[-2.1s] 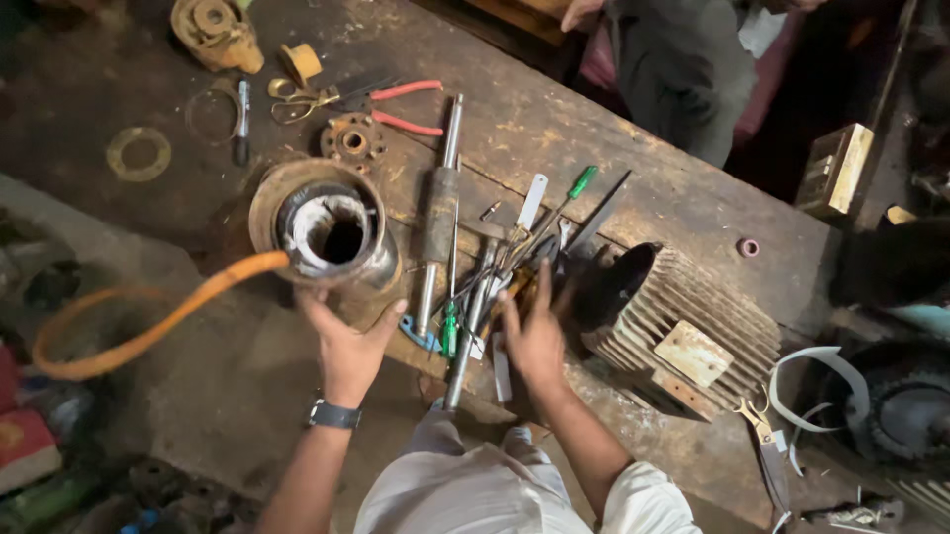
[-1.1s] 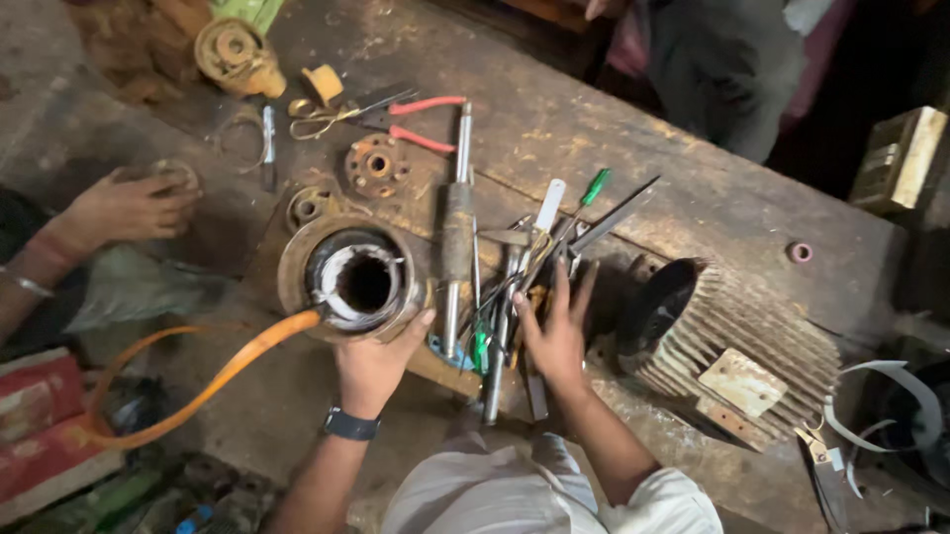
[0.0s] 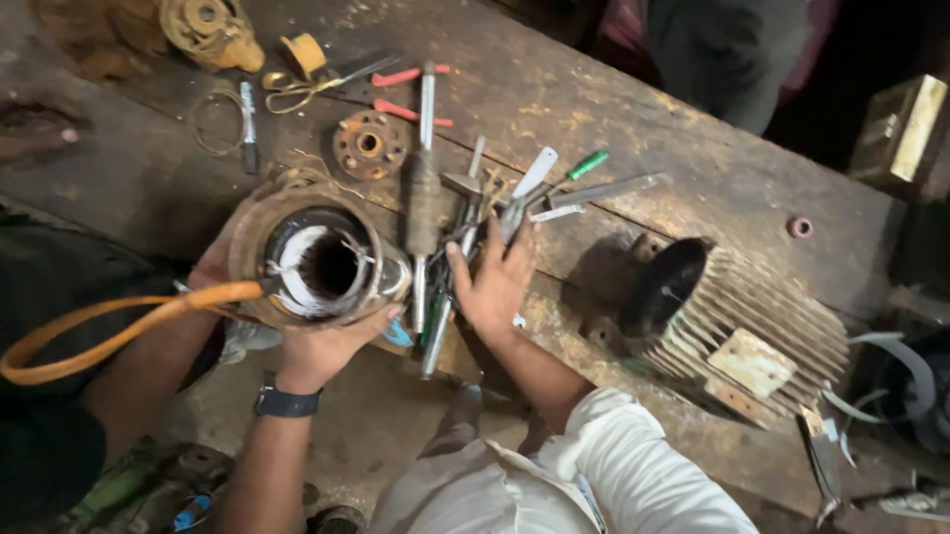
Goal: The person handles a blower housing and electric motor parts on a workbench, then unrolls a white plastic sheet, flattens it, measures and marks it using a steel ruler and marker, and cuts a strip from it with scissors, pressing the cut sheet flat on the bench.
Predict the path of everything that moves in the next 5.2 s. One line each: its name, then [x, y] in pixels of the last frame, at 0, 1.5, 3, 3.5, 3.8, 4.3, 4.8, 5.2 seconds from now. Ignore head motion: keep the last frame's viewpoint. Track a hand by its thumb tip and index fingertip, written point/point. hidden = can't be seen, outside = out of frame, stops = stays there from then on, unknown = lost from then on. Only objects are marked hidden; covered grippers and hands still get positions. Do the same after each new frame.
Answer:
steel cylindrical stator with orange cable: [319, 267] [336, 255] stops
short red pencil: hidden hidden [841, 464] [818, 468] [784, 470] [788, 529] outside [811, 528]
green-handled screwdriver: [582, 169] [585, 165] [580, 169] [580, 169] [580, 169] [558, 153] [537, 151] [542, 160]
flat metal file: [606, 190] hidden [632, 209] [632, 209] [632, 209] [588, 184] [550, 163] [546, 177]
small open-end wrench: [557, 214] [559, 240] stops
left hand: [393, 314]/[379, 280] [540, 155]/[533, 129] [543, 354]/[540, 317] [538, 327]/[538, 307] [593, 239]/[623, 215] [564, 191]/[559, 178] [534, 204]/[536, 180] [520, 298]/[529, 263]
right hand: [451, 249]/[498, 212] [727, 433]/[741, 408] [845, 474]/[828, 464] [820, 473]/[808, 455] [783, 472]/[773, 453] outside/[782, 522] outside outside/[809, 529]

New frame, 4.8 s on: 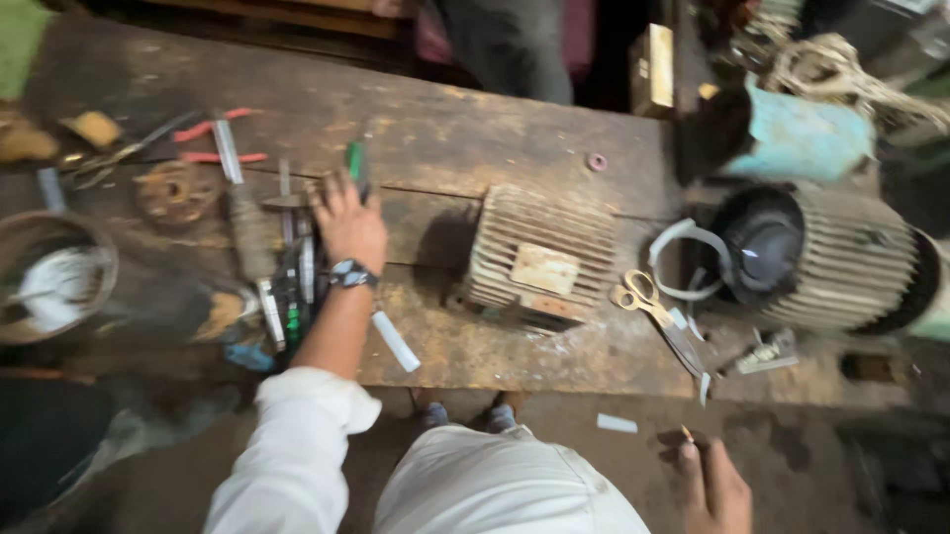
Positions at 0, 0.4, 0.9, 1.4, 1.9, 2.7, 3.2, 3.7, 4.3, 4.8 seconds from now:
curled white plastic strip: [689, 260] [689, 260] [689, 260] [682, 249] [900, 144] [838, 174] hidden hidden hidden hidden
short red pencil: [687, 435] [672, 399] [687, 288] hidden hidden hidden [887, 178] stops
left hand: [373, 208]/[370, 188] [385, 294]/[382, 260] [430, 325]/[408, 289] [491, 195]/[461, 199] [484, 197]/[462, 210] [490, 205]/[464, 213] [501, 208]/[473, 211] [503, 209]/[475, 218] [504, 210]/[477, 212] [502, 210]/[467, 206]
right hand: [688, 447]/[674, 440] [674, 405]/[673, 402] [669, 319]/[684, 293] [683, 299]/[688, 287] [866, 181]/[891, 186] [857, 182]/[875, 188] [877, 182]/[888, 192] [877, 190]/[884, 196] stops

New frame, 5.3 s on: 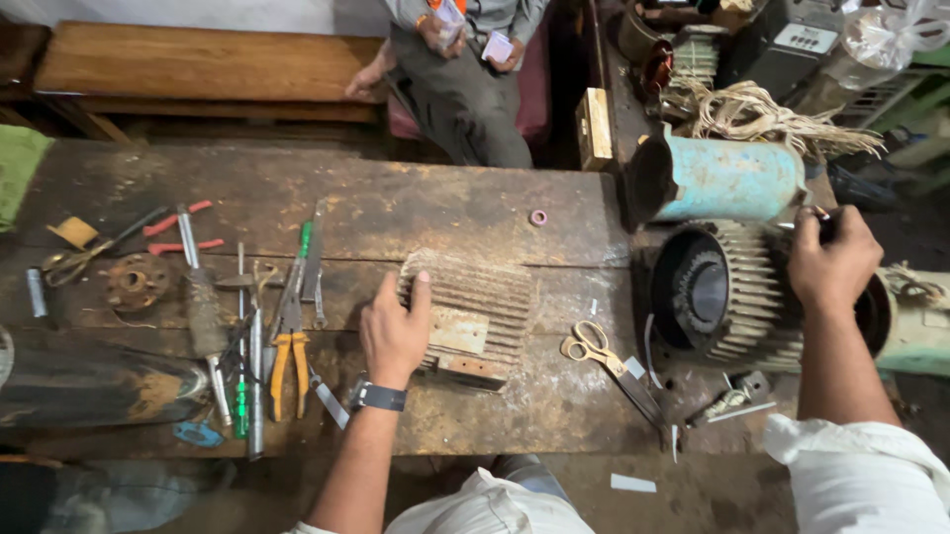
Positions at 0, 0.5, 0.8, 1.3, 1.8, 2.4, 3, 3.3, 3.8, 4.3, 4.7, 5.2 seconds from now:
ribbed motor housing with nameplate: [468, 319] [462, 317] [464, 317] [463, 316] [468, 320] [474, 322] [462, 319] [461, 316] [461, 315] [460, 314] [464, 313] [459, 277]
short red pencil: [816, 212] [820, 214] [825, 213] [678, 271] [505, 339] [500, 346] [492, 344] [489, 344] [489, 344] [489, 344] [499, 343] hidden
yellow-handled pliers: [288, 356] [288, 356] [288, 356] [288, 356] [288, 356] [288, 356] [288, 356] [324, 369] [316, 381] [305, 380] stops
green-handled screwdriver: [304, 242] [304, 242] [304, 242] [304, 242] [307, 230] [284, 235] [301, 248] [277, 270] [231, 291] [234, 294] [242, 300] [242, 300]
steel ruler: hidden hidden hidden hidden hidden hidden [311, 239] [303, 258] [294, 290] stops
flat metal file: [313, 260] [313, 260] [313, 260] [313, 260] hidden hidden hidden [283, 248] [244, 279] [244, 278] [263, 311] [263, 311]
left hand: [424, 274]/[402, 275] [422, 273]/[409, 278] [389, 289]/[391, 289] [367, 350]/[358, 338] [338, 256]/[328, 228] [315, 254]/[301, 224] [309, 256]/[305, 249] [286, 277]/[280, 273] [260, 307]/[248, 304] [274, 309]/[253, 298] [403, 321]/[408, 311] [418, 284]/[419, 284]
right hand: [809, 215]/[819, 224] [810, 218]/[820, 226] [819, 218]/[827, 231] [718, 247]/[722, 236] [481, 350]/[501, 327] [477, 343]/[497, 331] [471, 343]/[487, 332] [472, 342]/[490, 333] [473, 341]/[489, 333] [472, 341]/[490, 331] [476, 350]/[497, 334] [482, 308]/[505, 295]

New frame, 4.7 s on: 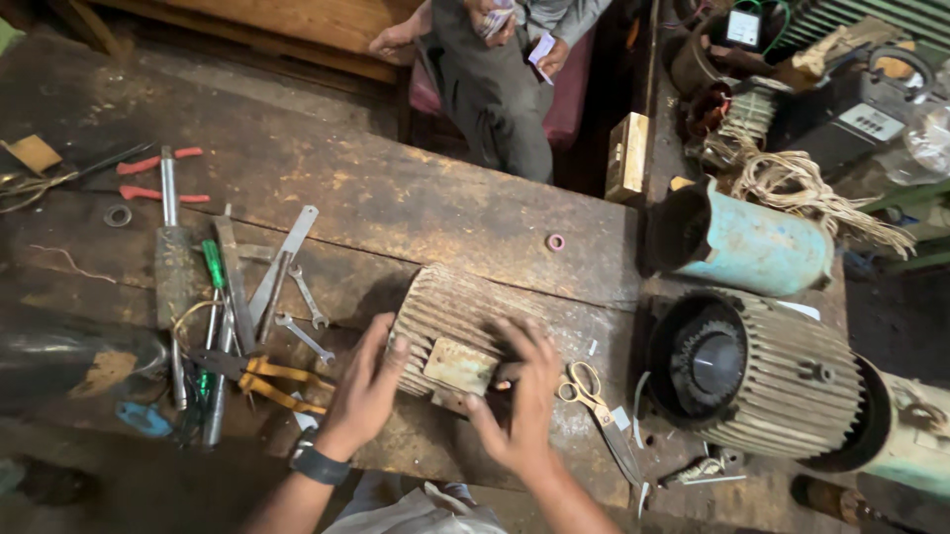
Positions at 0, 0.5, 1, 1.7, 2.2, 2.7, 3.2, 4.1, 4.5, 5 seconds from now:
ribbed motor housing with nameplate: [468, 341] [476, 311] [349, 140] [249, 124] [248, 127] [220, 132] [233, 147] stops
large brass-handled scissors: [601, 414] [601, 414] [601, 414] [601, 414] [601, 414] [601, 414] [581, 385] [613, 406] [628, 416] [628, 416]
short red pencil: [502, 386] hidden hidden hidden [481, 368] [463, 370] [572, 400] [552, 248] [529, 333] [615, 454]
left hand: [402, 341]/[407, 324] [424, 301]/[422, 296] [279, 109]/[290, 116] [169, 64]/[196, 100] [343, 134]/[284, 51] [280, 179]/[258, 93] [388, 314]/[380, 289] [389, 468]/[382, 440] [336, 515]/[328, 491] [432, 458]/[433, 433]
right hand: [475, 387]/[502, 377] [488, 341]/[516, 333] [359, 131]/[379, 88] [275, 149]/[305, 91] [464, 366]/[475, 361] [449, 374]/[460, 365] [585, 405]/[585, 388] [541, 252]/[562, 222] [540, 345]/[538, 327] [608, 472]/[624, 455]

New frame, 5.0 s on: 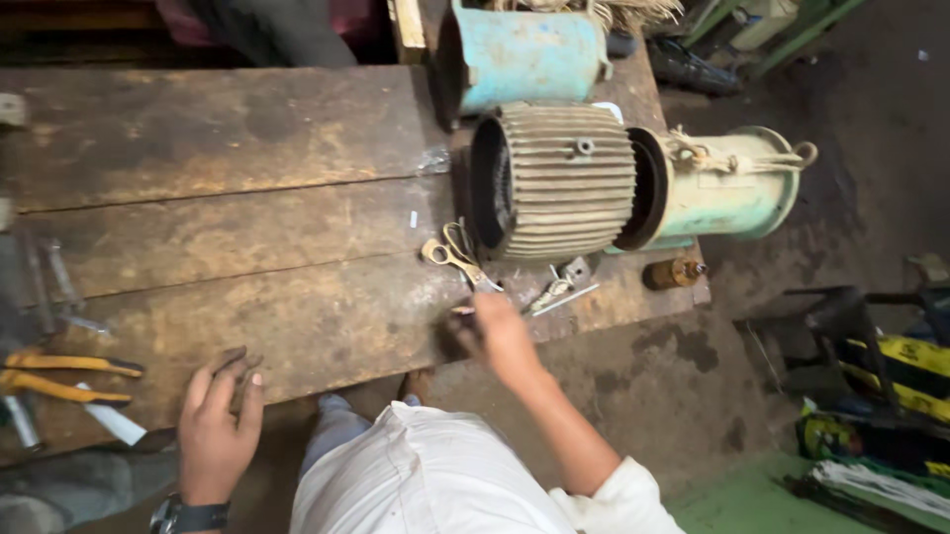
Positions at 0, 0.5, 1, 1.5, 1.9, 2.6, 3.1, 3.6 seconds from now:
short red pencil: [463, 310] [457, 315] [450, 321] hidden hidden hidden hidden [274, 327]
left hand: [257, 380]/[252, 357] [269, 408]/[266, 392] [149, 429]/[142, 422] outside outside outside outside outside
right hand: [462, 328]/[471, 308] [597, 287]/[613, 284] [428, 332]/[442, 325] [135, 255]/[150, 247] outside outside [29, 162]/[48, 138] [277, 325]/[293, 325]

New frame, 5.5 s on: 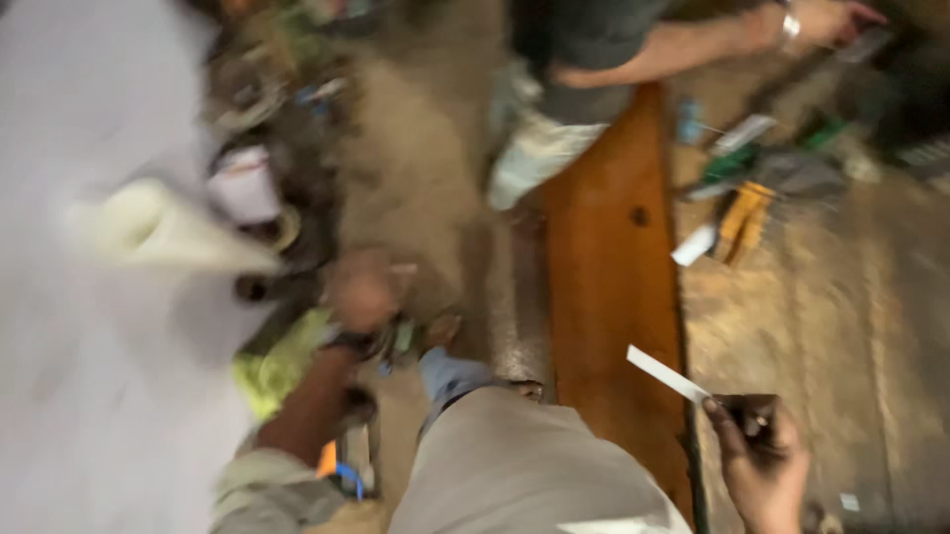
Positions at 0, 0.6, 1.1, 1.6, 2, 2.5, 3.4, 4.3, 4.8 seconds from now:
white plastic sheet roll: [171, 230] [302, 222] [454, 213] outside outside outside [940, 489] outside outside
straight white plastic strip: [668, 375] [611, 405] [626, 408] outside outside [775, 422] [816, 358] [872, 283] hidden
short red pencil: hidden [644, 446] [659, 457] outside outside outside [738, 412] [733, 412] [723, 415]
right hand: [707, 405]/[724, 416] [628, 437]/[639, 440] [644, 456]/[661, 455] outside outside [776, 480]/[786, 489] [732, 403]/[743, 420] [735, 411]/[740, 422] [727, 414]/[730, 429]

